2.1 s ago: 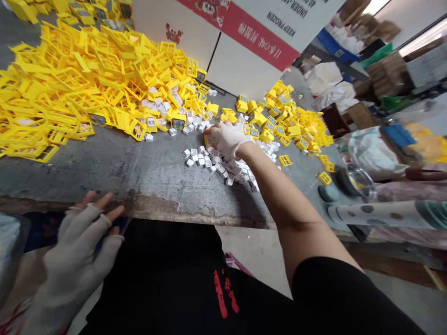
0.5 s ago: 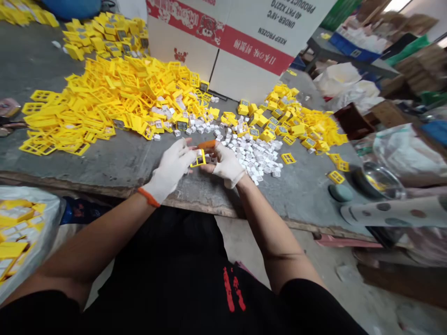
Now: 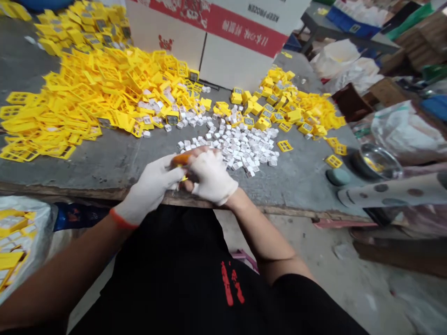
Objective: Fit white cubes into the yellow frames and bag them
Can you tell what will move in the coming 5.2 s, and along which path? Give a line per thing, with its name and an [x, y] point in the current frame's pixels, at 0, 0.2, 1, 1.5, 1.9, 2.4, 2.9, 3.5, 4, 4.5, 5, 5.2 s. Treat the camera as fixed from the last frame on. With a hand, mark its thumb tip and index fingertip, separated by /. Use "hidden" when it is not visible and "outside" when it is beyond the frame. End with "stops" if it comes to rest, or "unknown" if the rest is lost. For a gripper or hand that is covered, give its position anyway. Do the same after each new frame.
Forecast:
yellow four-pane frame: [184, 177] [173, 202] [167, 205] [168, 205] [159, 212] [151, 214] [160, 216] [164, 212] [168, 225] [169, 231] [170, 226] [169, 224]
small white cube: hidden hidden [207, 170] [190, 186] [177, 193] [160, 203] [155, 212] [159, 208] [165, 221] [165, 225] hidden hidden
small white cube: hidden hidden hidden hidden hidden hidden [188, 178] [184, 194] [182, 212] [181, 218] [180, 215] [175, 219]
left hand: [195, 172]/[192, 162] [180, 197]/[178, 189] [165, 202]/[170, 192] [161, 198]/[170, 193] [151, 206]/[159, 201] [142, 208]/[154, 206] [153, 208]/[163, 208] [158, 204]/[167, 203] [165, 221]/[171, 213] [165, 227]/[172, 217] stops
right hand: [181, 184]/[174, 164] [184, 203]/[178, 182] [215, 171]/[212, 167] [186, 191]/[187, 184] [173, 207]/[168, 199] [157, 206]/[159, 199] [203, 171]/[200, 164] [175, 199]/[184, 190] [169, 223]/[182, 211] [173, 229]/[182, 215] [167, 227]/[183, 216] [164, 225]/[181, 216]

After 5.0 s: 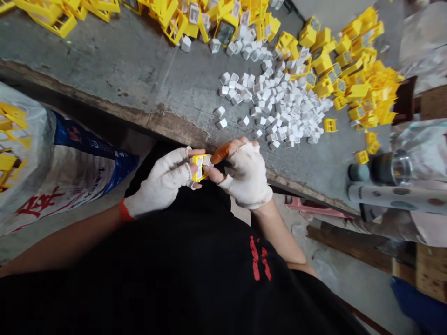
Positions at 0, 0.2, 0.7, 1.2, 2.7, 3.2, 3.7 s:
yellow four-pane frame: [200, 167] [199, 166] [187, 156] [187, 148] hidden [221, 141] [214, 156]
yellow plastic housing: hidden hidden hidden hidden [356, 51] [252, 137] [241, 152]
small white cube: [207, 161] [205, 162] [192, 152] [191, 143] hidden hidden hidden
left hand: [206, 166]/[204, 158] [203, 166]/[202, 155] [186, 149]/[187, 145] [186, 136]/[183, 139] unknown
right hand: [195, 168]/[208, 163] [193, 166]/[207, 162] [193, 156]/[195, 153] [220, 126]/[220, 119] [342, 64]/[341, 49] [255, 129]/[241, 118] [233, 163]/[235, 132]

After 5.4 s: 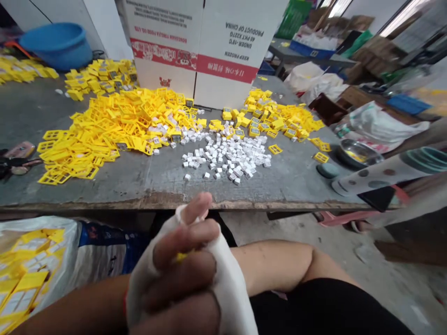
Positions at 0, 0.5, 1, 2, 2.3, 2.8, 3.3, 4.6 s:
yellow four-pane frame: hidden hidden hidden [189, 202] [191, 207] [174, 213] [187, 208] [191, 210]
small white cube: hidden hidden hidden hidden hidden [213, 174] [198, 205] [195, 213]

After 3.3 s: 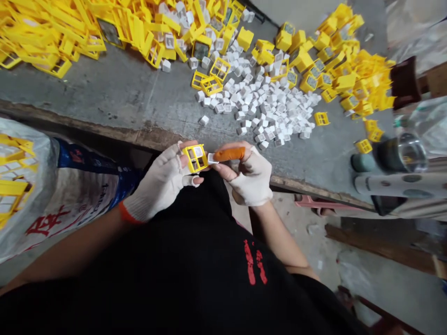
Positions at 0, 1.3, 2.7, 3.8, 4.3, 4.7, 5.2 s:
yellow four-pane frame: [196, 158] [199, 161] [179, 151] [176, 134] [172, 130] [169, 126] [180, 151]
yellow plastic housing: [244, 38] [244, 38] [244, 38] [244, 38] [242, 31] [219, 113] [211, 137]
small white cube: [212, 158] [204, 166] hidden hidden hidden hidden hidden
small white cube: [204, 120] [204, 120] [198, 151] hidden hidden hidden hidden
left hand: [193, 154]/[195, 145] [199, 154]/[199, 153] [183, 154]/[176, 136] [176, 131]/[169, 122] unknown
right hand: [212, 165]/[213, 161] [230, 147]/[229, 135] [195, 158]/[201, 151] [227, 107]/[221, 95] [240, 44]/[241, 27] [230, 99]/[210, 80] [205, 152]/[205, 127]

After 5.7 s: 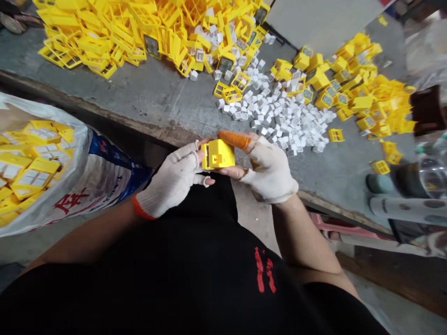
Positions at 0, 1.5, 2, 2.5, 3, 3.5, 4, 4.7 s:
yellow four-pane frame: [231, 94] [231, 94] [230, 94] [228, 93] [192, 137] [196, 134] [200, 140] [204, 145]
small white cube: hidden hidden hidden hidden [226, 107] [211, 134] [202, 140] [207, 140]

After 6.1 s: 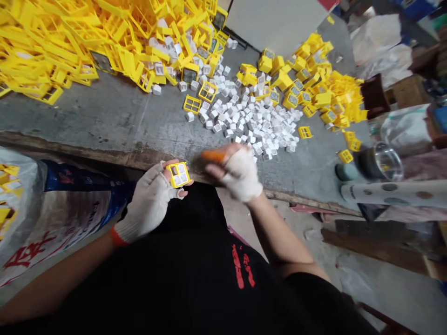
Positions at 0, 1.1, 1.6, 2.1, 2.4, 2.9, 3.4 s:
yellow four-pane frame: [179, 174] [172, 182] [158, 160] [168, 166] [175, 175] [176, 182] [172, 187]
yellow plastic housing: hidden hidden hidden [209, 146] [211, 155] [195, 175] [185, 182]
left hand: [179, 166]/[178, 164] [174, 166]/[180, 176] [153, 147]/[162, 152] [163, 155]/[166, 158] [172, 164]/[175, 165] [178, 172]/[180, 164] [187, 193]/[182, 176]
right hand: [200, 164]/[198, 156] [179, 181]/[169, 177] [194, 81]/[190, 70] [219, 145]/[210, 143] [219, 155]/[220, 145] [188, 202]/[184, 166] [178, 203]/[176, 173]

